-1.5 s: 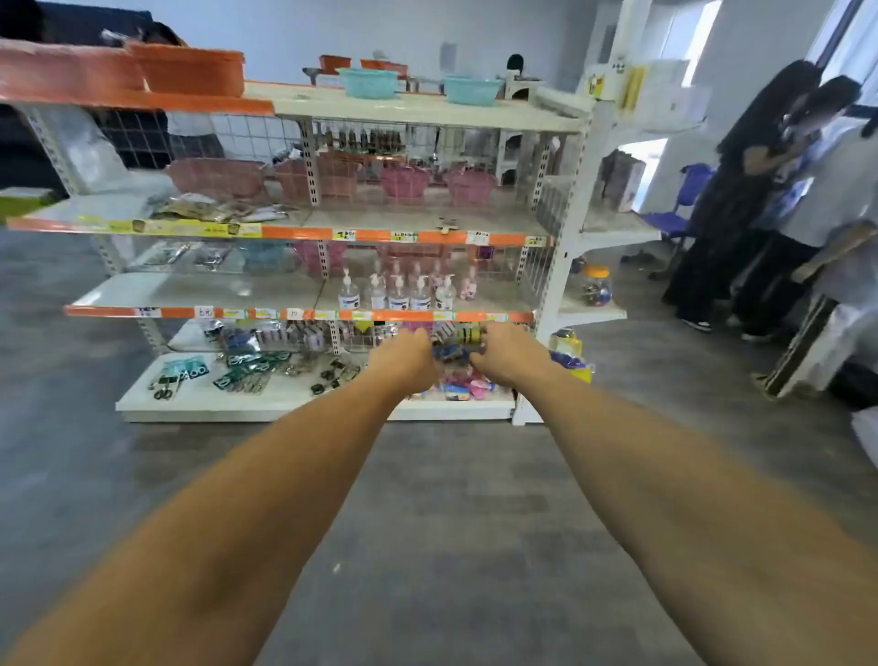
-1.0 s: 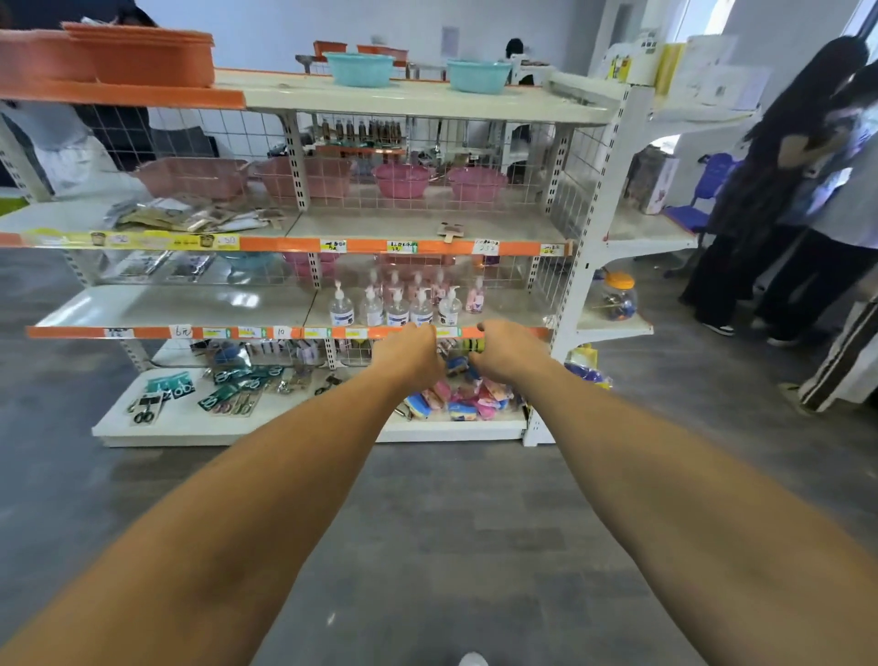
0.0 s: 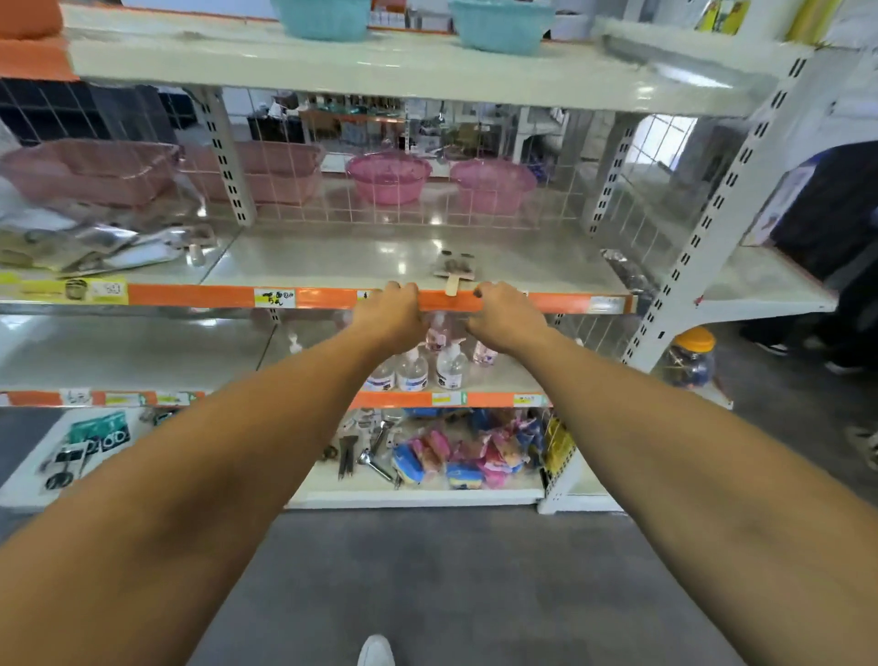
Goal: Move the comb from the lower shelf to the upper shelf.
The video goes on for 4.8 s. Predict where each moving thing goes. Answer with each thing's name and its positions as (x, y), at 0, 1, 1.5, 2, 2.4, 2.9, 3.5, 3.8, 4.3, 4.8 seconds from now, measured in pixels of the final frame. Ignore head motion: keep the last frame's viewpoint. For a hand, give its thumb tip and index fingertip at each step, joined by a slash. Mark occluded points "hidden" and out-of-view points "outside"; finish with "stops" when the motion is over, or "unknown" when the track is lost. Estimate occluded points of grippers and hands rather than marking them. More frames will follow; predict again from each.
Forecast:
cream packaged comb with brown cartoon print: (454, 266) (451, 263) (444, 260) (437, 255) (432, 258) (410, 249) (256, 282) (153, 331) outside outside
left hand: (425, 314)/(408, 299) (417, 259)/(404, 252) (412, 257)/(399, 250) (395, 256)/(383, 250) (391, 259)/(380, 254) (375, 256)/(364, 250) (219, 309)/(188, 302) (103, 370)/(60, 385) outside outside
right hand: (468, 318)/(476, 300) (435, 276)/(459, 262) (449, 276)/(455, 253) (432, 265)/(453, 251) (426, 267)/(450, 252) (408, 261)/(421, 245) (256, 298)/(267, 275) (160, 345)/(171, 319) outside/(4, 391) outside

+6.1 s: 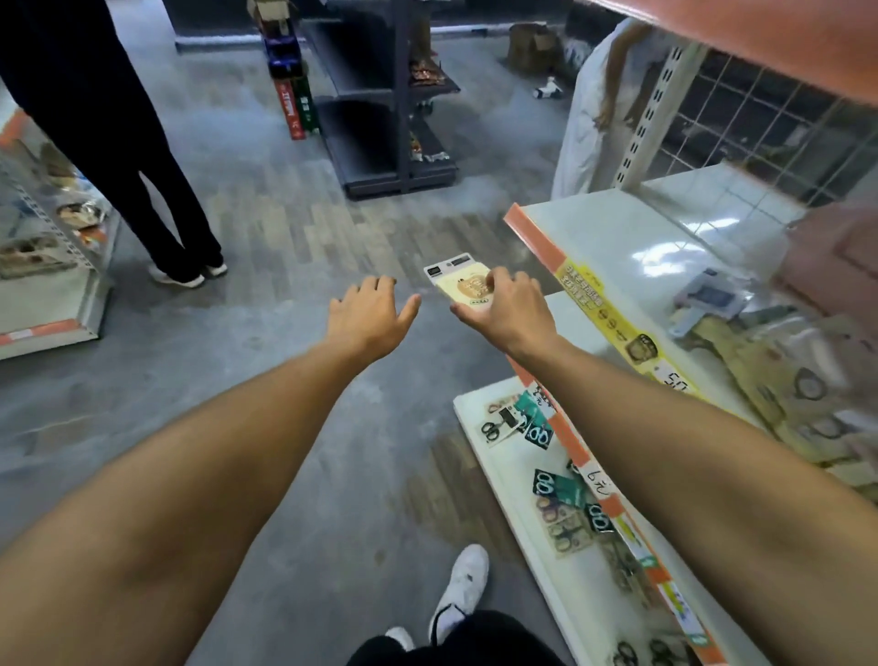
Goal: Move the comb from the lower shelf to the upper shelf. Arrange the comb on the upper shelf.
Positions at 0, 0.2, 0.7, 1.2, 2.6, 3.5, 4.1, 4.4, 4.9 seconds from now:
cream packaged comb with brown cartoon print: (466, 283) (500, 256) (561, 214) (686, 256) (628, 220) stops
left hand: (415, 295)/(389, 283) (455, 267)/(433, 257) (516, 208)/(505, 201) (633, 238)/(635, 229) (587, 208)/(584, 203) (600, 218)/(602, 211) (647, 282)/(660, 270) (653, 278)/(665, 267) (664, 268)/(673, 258)
right hand: (452, 304)/(491, 284) (488, 270)/(523, 256) (546, 220)/(581, 216) (656, 254)/(705, 267) (605, 222)/(640, 225) (620, 229)/(649, 230) (658, 291)/(688, 285) (663, 291)/(704, 287) (670, 289)/(711, 288)

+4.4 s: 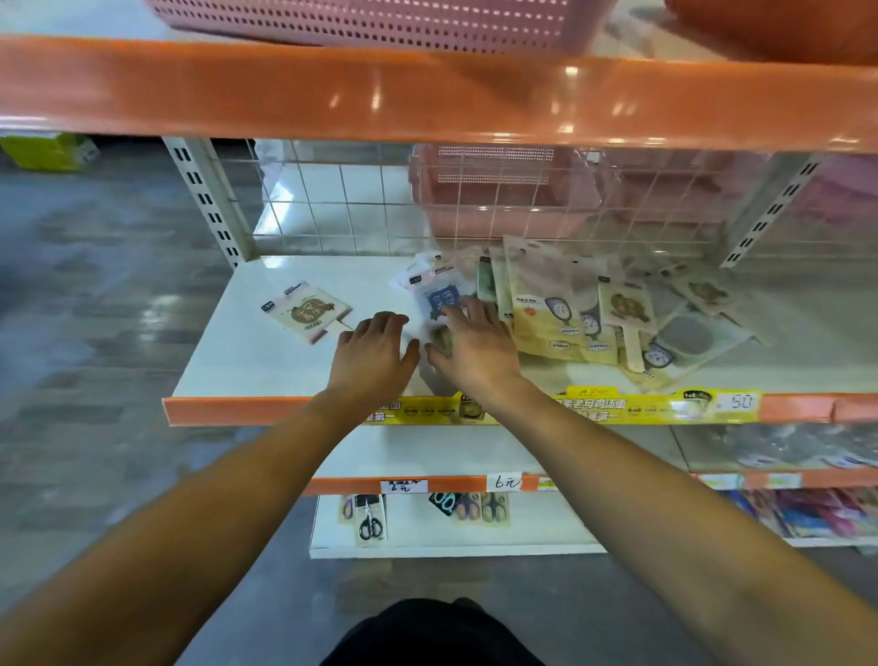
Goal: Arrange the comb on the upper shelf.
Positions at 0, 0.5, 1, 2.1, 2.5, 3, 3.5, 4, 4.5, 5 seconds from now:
pale blue packaged comb with dark blue print: (442, 298) (440, 291) (438, 304) (287, 323) (279, 331) stops
left hand: (412, 344)/(401, 321) (403, 323)/(392, 304) (390, 331)/(378, 312) (242, 360)/(224, 344) (224, 364)/(208, 349) (266, 351)/(249, 332) (383, 349)/(376, 322) (471, 365)/(470, 336) (542, 359)/(532, 329) (600, 353)/(587, 326)
right hand: (430, 346)/(446, 311) (417, 328)/(436, 297) (425, 338)/(440, 304) (282, 358)/(290, 320) (269, 365)/(279, 327) (290, 346)/(305, 308) (410, 344)/(429, 310) (504, 364)/(532, 335) (569, 360)/(591, 332) (636, 347)/(654, 319)

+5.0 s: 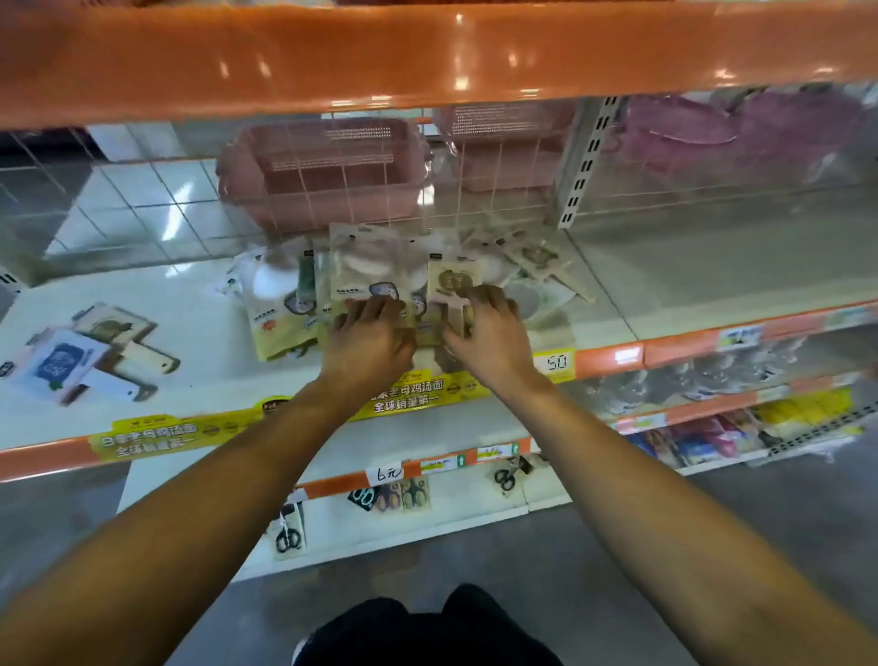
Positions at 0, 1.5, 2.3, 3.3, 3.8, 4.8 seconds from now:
cream packaged comb with brown cartoon print: (454, 282) (426, 273) (177, 300) (106, 301) (88, 305) (109, 301)
left hand: (406, 337)/(396, 310) (369, 319)/(356, 297) (115, 375)/(95, 356) (49, 369)/(27, 353) (86, 358)/(73, 341) (312, 306)/(304, 288)
right hand: (442, 325)/(464, 293) (409, 298)/(433, 279) (171, 339)/(188, 309) (95, 328)/(111, 305) (133, 325)/(148, 311) (341, 287)/(369, 264)

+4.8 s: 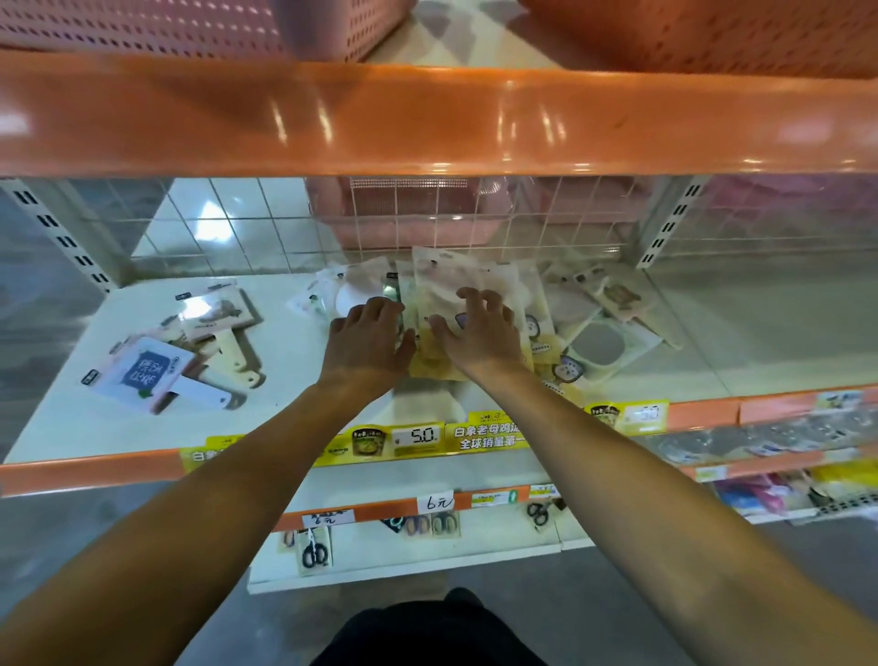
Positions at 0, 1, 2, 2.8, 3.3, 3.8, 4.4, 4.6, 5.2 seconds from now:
hand mirror in clear and yellow packet: (447, 305) (450, 322) (533, 327) (718, 315) (713, 310) (718, 317) (724, 325) stops
left hand: (408, 334)/(398, 314) (392, 333)/(382, 310) (489, 361)/(482, 334) (688, 345)/(671, 321) (696, 328)/(680, 305) (689, 324)/(675, 303) (634, 324)/(613, 300) (629, 326)/(607, 302) (617, 321)/(597, 298)
right hand: (434, 316)/(459, 294) (425, 335)/(436, 305) (524, 355)/(539, 341) (724, 338)/(732, 322) (715, 320)/(723, 310) (710, 325)/(725, 312) (651, 315)/(656, 289) (642, 316)/(647, 289) (621, 324)/(626, 301)

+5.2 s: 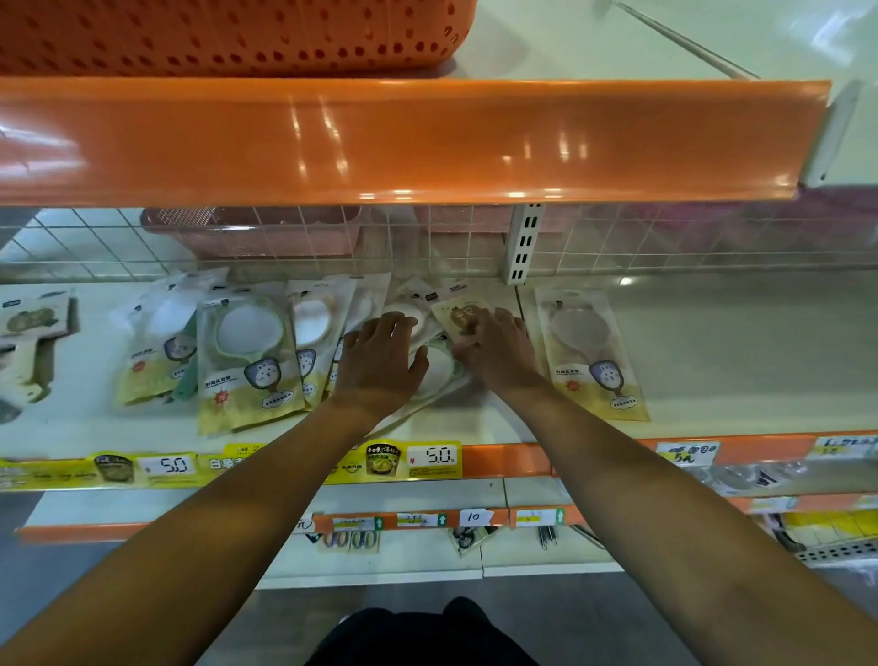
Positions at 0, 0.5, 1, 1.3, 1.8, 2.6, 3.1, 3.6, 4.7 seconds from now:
cream packaged comb with brown cartoon print: (464, 316) (458, 319) (354, 320) (232, 330) (123, 349) outside outside outside outside
left hand: (422, 348)/(411, 321) (412, 359)/(400, 331) (307, 369)/(294, 344) (182, 384)/(171, 355) (69, 402)/(59, 374) outside outside outside (209, 376)/(207, 339)
right hand: (454, 350)/(472, 323) (450, 354)/(464, 325) (352, 357)/(369, 325) (231, 370)/(251, 332) (128, 388)/(149, 346) outside outside outside (242, 369)/(285, 336)

